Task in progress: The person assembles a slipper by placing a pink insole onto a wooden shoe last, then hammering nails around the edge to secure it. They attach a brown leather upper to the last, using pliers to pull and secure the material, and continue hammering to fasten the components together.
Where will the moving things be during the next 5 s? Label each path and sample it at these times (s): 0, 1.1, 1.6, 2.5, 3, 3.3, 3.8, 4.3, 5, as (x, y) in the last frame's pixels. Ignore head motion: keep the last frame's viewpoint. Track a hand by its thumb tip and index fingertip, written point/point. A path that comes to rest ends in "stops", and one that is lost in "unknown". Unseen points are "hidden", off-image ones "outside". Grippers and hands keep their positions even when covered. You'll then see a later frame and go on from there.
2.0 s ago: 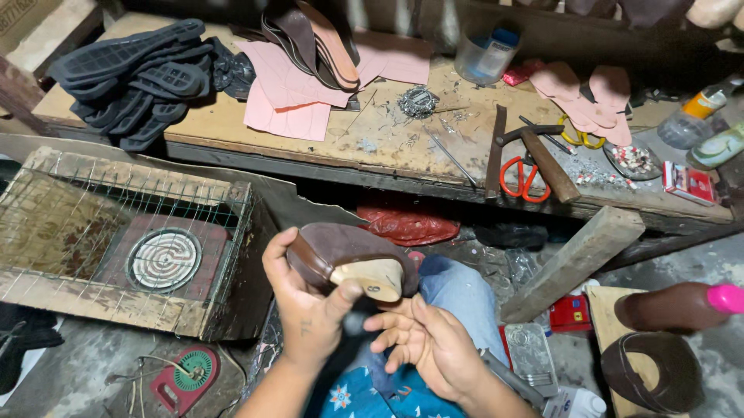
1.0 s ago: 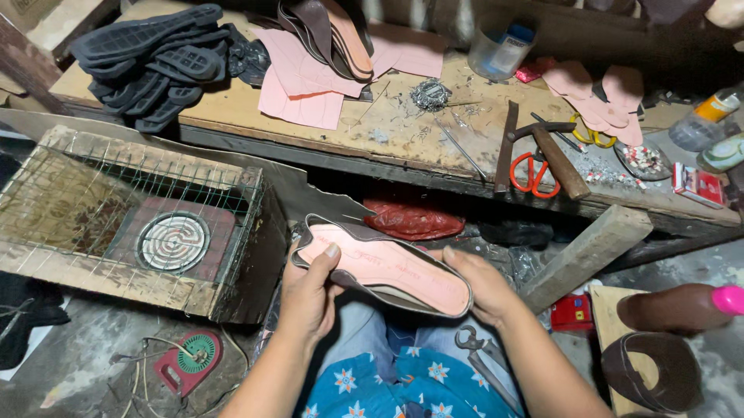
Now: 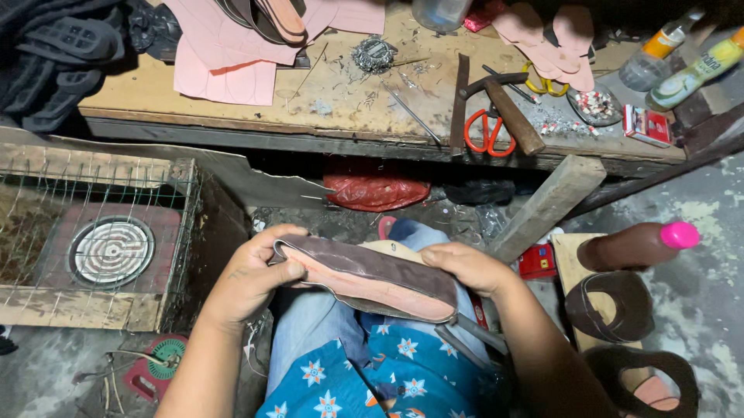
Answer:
wooden shoe last with brown leather upper and pink insole: (367, 276) (322, 229) (310, 219) (362, 235) (354, 263) (353, 257) (350, 254) (330, 275) (341, 278)
left hand: (300, 263)/(305, 229) (293, 223)/(336, 220) (290, 219)/(319, 212) (305, 251)/(310, 236) (316, 237)/(307, 224) (323, 249)/(320, 220) (323, 246)/(323, 228) (303, 266)/(309, 249) (312, 258)/(314, 257)
right hand: (427, 249)/(410, 261) (369, 245)/(350, 250) (369, 253)/(349, 256) (407, 223)/(396, 214) (387, 251)/(377, 228) (366, 246)/(361, 228) (364, 228)/(366, 227) (337, 265)/(333, 248) (342, 241)/(345, 241)

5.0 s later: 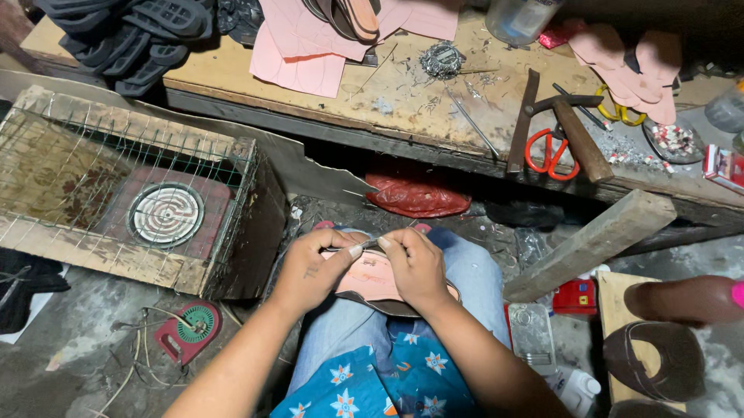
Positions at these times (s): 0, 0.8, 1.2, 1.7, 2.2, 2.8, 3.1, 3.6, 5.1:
wooden shoe last with brown leather upper and pink insole: (378, 278) (374, 280) (385, 267) (390, 268) (390, 269) (393, 267) (391, 267) (392, 267) (394, 274)
metal pincer pliers: hidden hidden (478, 348) (425, 326) (415, 330) (413, 326) (409, 321) (393, 321) (374, 306)
left hand: (354, 253)/(356, 253) (352, 286)/(358, 259) (346, 277)/(352, 250) (350, 290)/(355, 260) (351, 300)/(355, 268) (351, 289)/(358, 264) (351, 285)/(354, 259) (355, 285)/(351, 263) (342, 291)/(356, 265)
right hand: (385, 241)/(387, 242) (379, 263)/(376, 252) (473, 363)/(491, 322) (436, 352)/(412, 326) (419, 339)/(402, 330) (410, 337)/(391, 334) (399, 334)/(377, 325) (392, 344)/(374, 322) (389, 332)/(396, 316)

